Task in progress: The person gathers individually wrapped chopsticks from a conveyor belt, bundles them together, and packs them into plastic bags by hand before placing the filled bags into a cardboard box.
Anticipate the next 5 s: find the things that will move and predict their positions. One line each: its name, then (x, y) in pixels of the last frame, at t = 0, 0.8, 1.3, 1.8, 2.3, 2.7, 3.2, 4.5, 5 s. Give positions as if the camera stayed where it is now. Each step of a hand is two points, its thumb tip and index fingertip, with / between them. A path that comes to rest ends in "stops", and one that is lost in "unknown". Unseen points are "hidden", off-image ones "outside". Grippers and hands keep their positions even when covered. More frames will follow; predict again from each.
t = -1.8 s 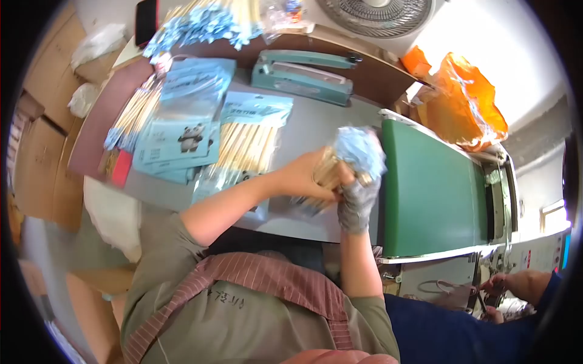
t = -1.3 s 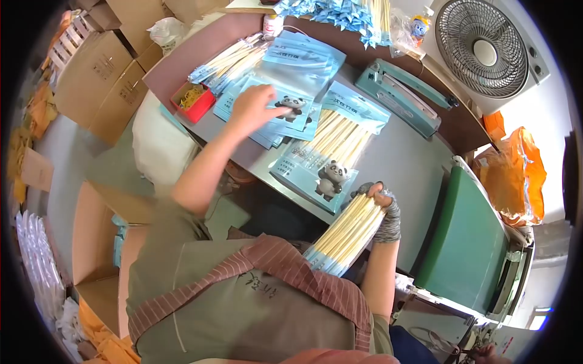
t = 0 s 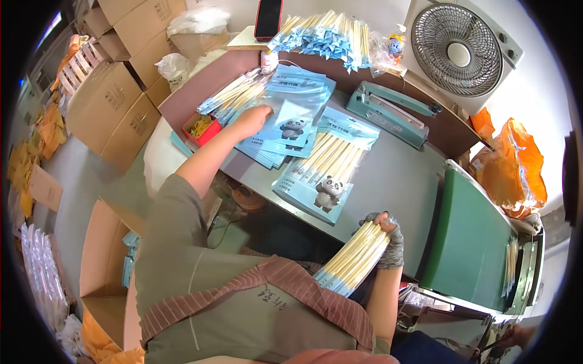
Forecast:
bundle of wrapped chopsticks: (357, 256) (371, 267) (359, 260) (359, 253) (416, 200) (426, 197) (421, 167) (339, 162) (319, 243)
blue panda plastic bag: (290, 111) (398, 195) (400, 190) (383, 221) (418, 188) (428, 193) (426, 161) (339, 165) (339, 222)
filled panda bag of chopsticks: (329, 164) (329, 164) (329, 164) (329, 164) (329, 164) (329, 164) (329, 164) (329, 164) (361, 212)
left hand: (265, 117)/(270, 114) (367, 223)/(376, 215) (388, 232)/(393, 229) (327, 259)/(344, 240) (419, 143)/(418, 140) (414, 93)/(411, 87) (426, 131)/(424, 124) (318, 159)/(324, 152) (330, 303)/(338, 281)
right hand: (386, 222)/(377, 222) (396, 231)/(388, 228) (384, 222)/(381, 217) (351, 281)/(369, 271) (446, 198)/(446, 185) (470, 162)/(463, 161) (473, 148)/(469, 144) (371, 206)/(357, 202) (372, 217)/(356, 209)

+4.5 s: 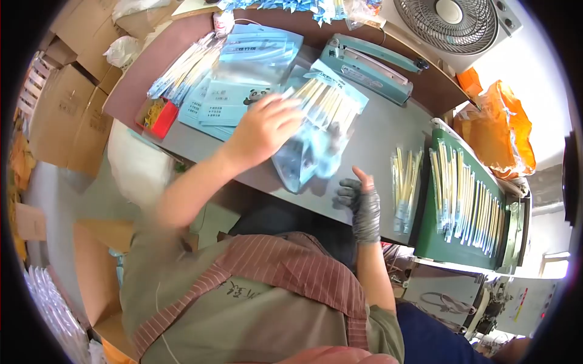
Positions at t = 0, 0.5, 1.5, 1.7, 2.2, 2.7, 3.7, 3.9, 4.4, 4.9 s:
bundle of wrapped chopsticks: (319, 136) (309, 240) (132, 288) (139, 275) hidden hidden hidden hidden hidden hidden
blue panda plastic bag: (317, 135) (309, 236) (134, 289) (140, 274) hidden hidden hidden hidden hidden hidden
filled panda bag of chopsticks: (335, 114) (328, 222) (135, 294) (139, 278) hidden hidden hidden hidden hidden hidden
handful of bamboo chopsticks: hidden hidden hidden hidden hidden hidden outside outside (359, 220) (349, 282)
left hand: (293, 135)/(300, 126) (330, 298)/(336, 276) (125, 290)/(130, 287) (139, 281)/(148, 280) (82, 244)/(78, 237) outside outside outside (346, 200)/(347, 208) (359, 292)/(354, 297)
right hand: (359, 180)/(342, 175) (364, 198)/(343, 186) (100, 266)/(100, 254) (128, 237)/(124, 222) (341, 237)/(342, 226) (367, 217)/(368, 211) (365, 209)/(366, 203) (366, 207)/(367, 202) (365, 221)/(346, 218) (337, 307)/(334, 285)

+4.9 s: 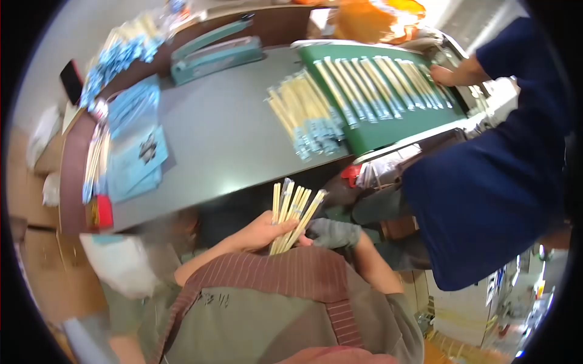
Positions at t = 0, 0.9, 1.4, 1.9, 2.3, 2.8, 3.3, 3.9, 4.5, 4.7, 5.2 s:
handful of bamboo chopsticks: (290, 218) (275, 217) (317, 234) (415, 239) (402, 219) (410, 61) (432, 85) (448, 69) (444, 75) (441, 93) (444, 75)
crumpled chopstick wrappers: hidden hidden hidden (332, 270) (320, 250) (341, 76) outside hidden hidden hidden hidden
bundle of wrapped chopsticks: (303, 114) (303, 114) (303, 114) (303, 114) (303, 114) (303, 114) (303, 114) (295, 111) (285, 117) (273, 110) (261, 117)
left hand: (295, 219)/(302, 227) (286, 242)/(289, 229) (318, 240)/(321, 238) (338, 273)/(335, 271) (320, 252)/(320, 258) (345, 72)/(342, 83) outside (306, 91)/(304, 82) (288, 106)/(293, 89) (300, 112)/(309, 98) (300, 115)/(305, 99)
right hand: (303, 247)/(289, 232) (285, 197)/(271, 193) (333, 222)/(317, 221) (451, 221)/(442, 220) (417, 185)/(404, 181) (430, 33)/(425, 36) (437, 74)/(432, 80) (448, 55)/(445, 65) (440, 65)/(441, 76) (439, 80)/(439, 94) (437, 64)/(436, 77)

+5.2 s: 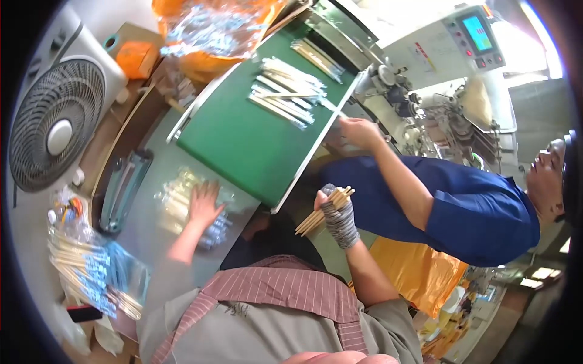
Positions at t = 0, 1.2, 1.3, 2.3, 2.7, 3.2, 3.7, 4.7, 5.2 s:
handful of bamboo chopsticks: (325, 211) (343, 197) (360, 175) (396, 294) (510, 247) (541, 123) hidden hidden hidden
bundle of wrapped chopsticks: (196, 209) (178, 222) (178, 222) (178, 222) (178, 222) (178, 222) (178, 222) (178, 222) (179, 245)
loose batch of wrapped chopsticks: (287, 93) (269, 119) (268, 116) (301, 78) (217, 210) stops
left hand: (224, 205)/(216, 185) (259, 140)/(235, 136) (261, 130)/(239, 131) (292, 92)/(276, 82) (286, 192)/(271, 188) (283, 271)/(266, 268) (263, 293)/(254, 288) (238, 292)/(235, 291) (230, 279)/(230, 279)
right hand: (320, 192)/(319, 208) (329, 179)/(336, 190) (344, 162)/(351, 174) (408, 285)/(406, 287) (513, 246)/(515, 245) (536, 123)/(532, 119) (501, 124)/(503, 117) (196, 183)/(202, 167) (179, 240)/(172, 221)

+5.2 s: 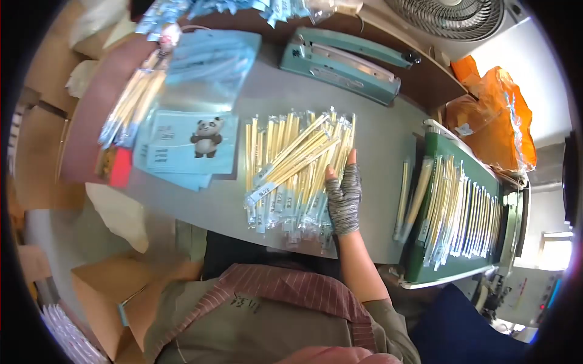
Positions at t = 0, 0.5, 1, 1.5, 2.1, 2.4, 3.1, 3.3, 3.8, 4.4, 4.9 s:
bundle of wrapped chopsticks: (296, 173) (302, 170) (305, 198) (324, 160) (287, 265) (281, 270) (298, 283) (286, 280) (292, 257) (280, 234) (270, 284)
blue panda plastic bag: (202, 102) (202, 102) (202, 102) (202, 102) (202, 102) (203, 103) (253, 134) (285, 145) (290, 213) (292, 195) (292, 236)
left hand: (215, 260)/(213, 259) (288, 162)/(269, 129) (328, 190)/(319, 163) (319, 215)/(317, 150) (285, 279)/(312, 268) (180, 156)/(169, 155) (248, 202)/(247, 198) (280, 215)/(286, 207) (274, 306)/(284, 300) (247, 297)/(251, 282) (220, 285)/(226, 273)
right hand: (330, 170)/(354, 152) (339, 150)/(365, 145) (317, 170)/(310, 164) (293, 197)/(361, 119) (293, 254)/(279, 227) (288, 245)/(278, 240) (318, 267)/(305, 257) (300, 260)/(286, 254) (296, 288)/(290, 278) (321, 254)/(308, 257) (321, 313)/(318, 306)

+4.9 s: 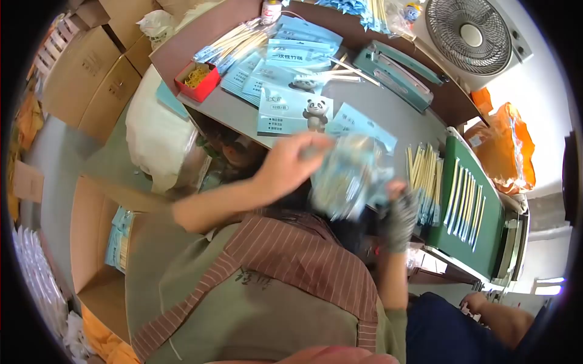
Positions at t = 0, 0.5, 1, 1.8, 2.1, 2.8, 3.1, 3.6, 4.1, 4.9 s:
bundle of wrapped chopsticks: (346, 177) (385, 108) (52, 239) hidden hidden hidden hidden hidden hidden hidden
blue panda plastic bag: (351, 168) (392, 91) (57, 217) hidden hidden hidden hidden hidden hidden hidden
blue panda plastic bag: (296, 93) (296, 93) (296, 93) (296, 93) (292, 78) (296, 73) stops
few wrapped chopsticks: (337, 75) hidden hidden (326, 77) (336, 85) (329, 152) (310, 108) (290, 138) outside hidden
left hand: (318, 156)/(329, 145) (371, 138)/(381, 47) (39, 230)/(34, 223) (210, 128)/(208, 108) (285, 96)/(279, 77) (327, 96)/(359, 126) (319, 53)/(327, 59) (287, 92)/(296, 96) (318, 6)/(312, 0) (426, 146)/(408, 124)
right hand: (395, 186)/(390, 184) (442, 59)/(421, 43) (53, 106)/(68, 71) (341, 74)/(336, 56) (353, 88)/(349, 79) (328, 150)/(324, 144) (304, 106)/(291, 90) (327, 147)/(313, 130) (388, 155)/(399, 136) (407, 203)/(426, 200)

